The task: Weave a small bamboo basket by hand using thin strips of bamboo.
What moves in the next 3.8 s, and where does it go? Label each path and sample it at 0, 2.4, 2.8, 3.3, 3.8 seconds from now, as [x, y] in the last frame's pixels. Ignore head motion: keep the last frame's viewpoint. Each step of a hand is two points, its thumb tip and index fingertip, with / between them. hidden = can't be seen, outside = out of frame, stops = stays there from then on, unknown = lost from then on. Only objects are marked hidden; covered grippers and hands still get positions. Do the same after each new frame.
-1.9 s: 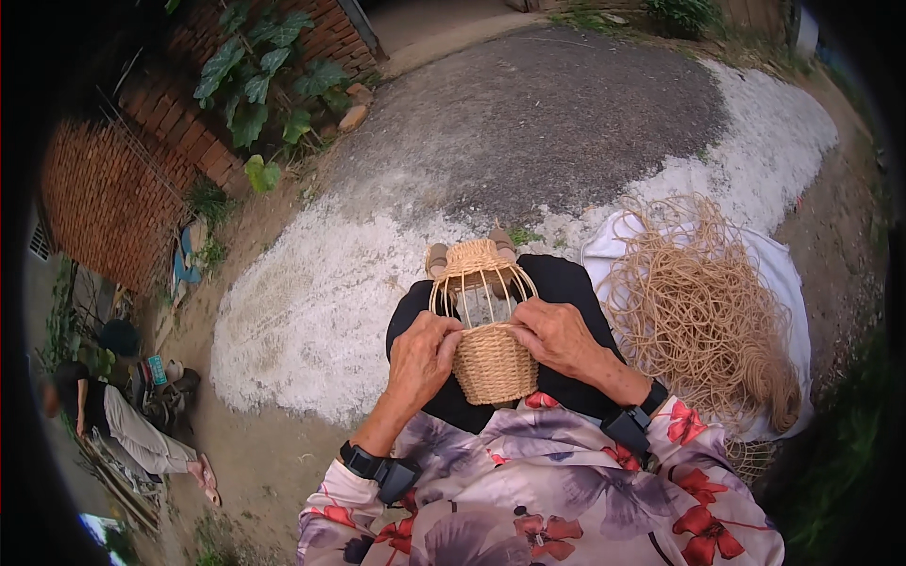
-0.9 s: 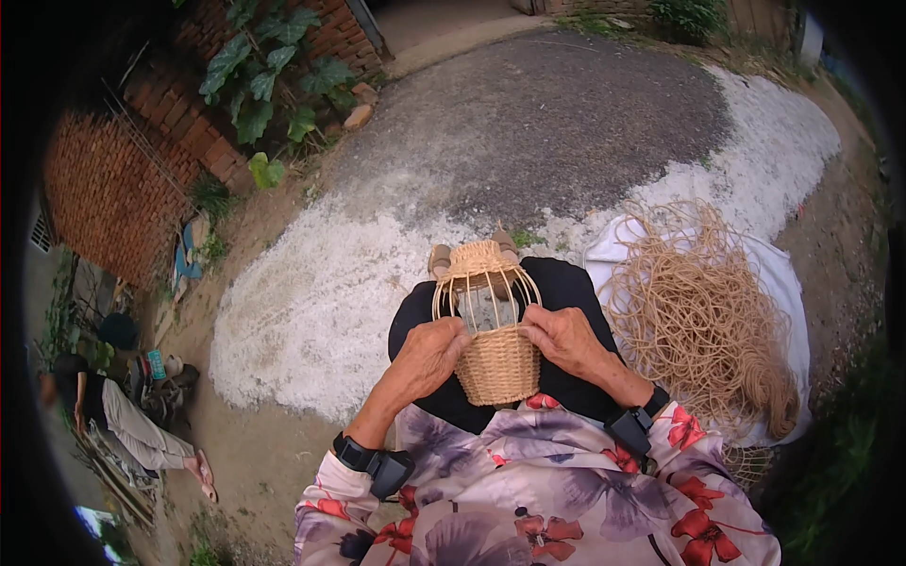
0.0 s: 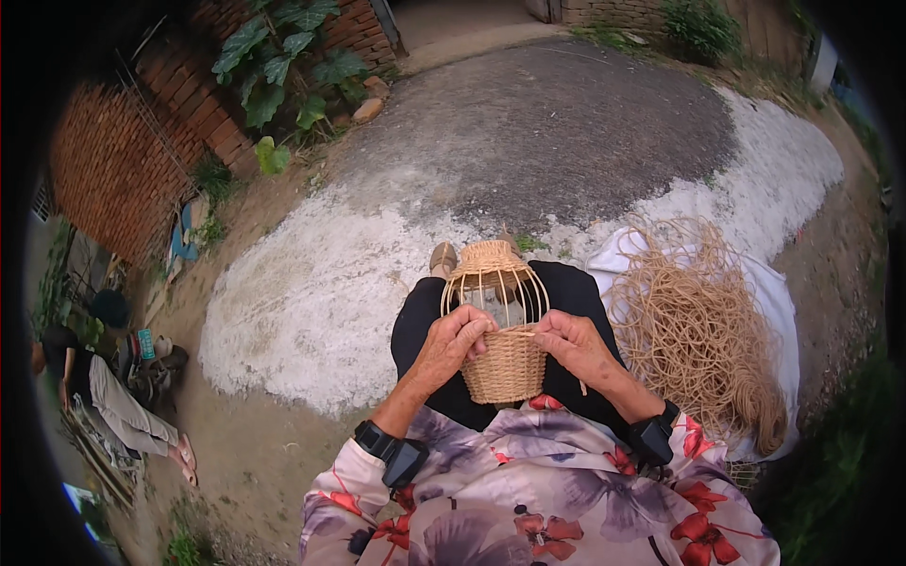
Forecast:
left hand: [483, 320]/[491, 330] [517, 316]/[508, 315] [506, 308]/[500, 308] [511, 313]/[511, 303] [511, 300]/[506, 299]
right hand: [534, 339]/[536, 344] [527, 325]/[529, 320] [520, 312]/[519, 309] [520, 306]/[529, 305] [517, 303]/[533, 302]

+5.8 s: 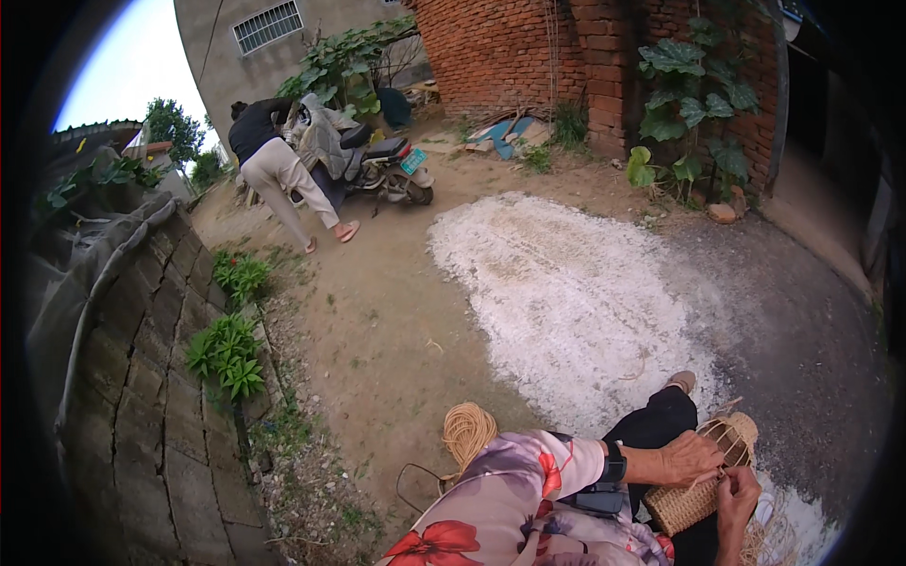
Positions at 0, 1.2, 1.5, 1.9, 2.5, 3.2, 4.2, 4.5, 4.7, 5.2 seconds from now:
small woven basket: [704, 474] [708, 472] [707, 471] [706, 470] [732, 463] [699, 473] [695, 475] [698, 479] stops
left hand: [710, 473]/[709, 462] [685, 481]/[685, 465] [681, 461]/[679, 456] [690, 431]/[692, 422] [701, 453]/[697, 457] [677, 469]/[676, 459] [670, 468]/[670, 466] [678, 484]/[679, 475] [677, 472]/[670, 470] [683, 485]/[679, 480]
right hand: [728, 481]/[727, 478] [711, 488]/[716, 479] [712, 486]/[716, 480] [733, 496]/[742, 484] [765, 502]/[755, 493] [719, 489]/[718, 489] [703, 479]/[706, 481] [709, 489]/[714, 488] [709, 503]/[718, 494] [678, 505]/[682, 498]

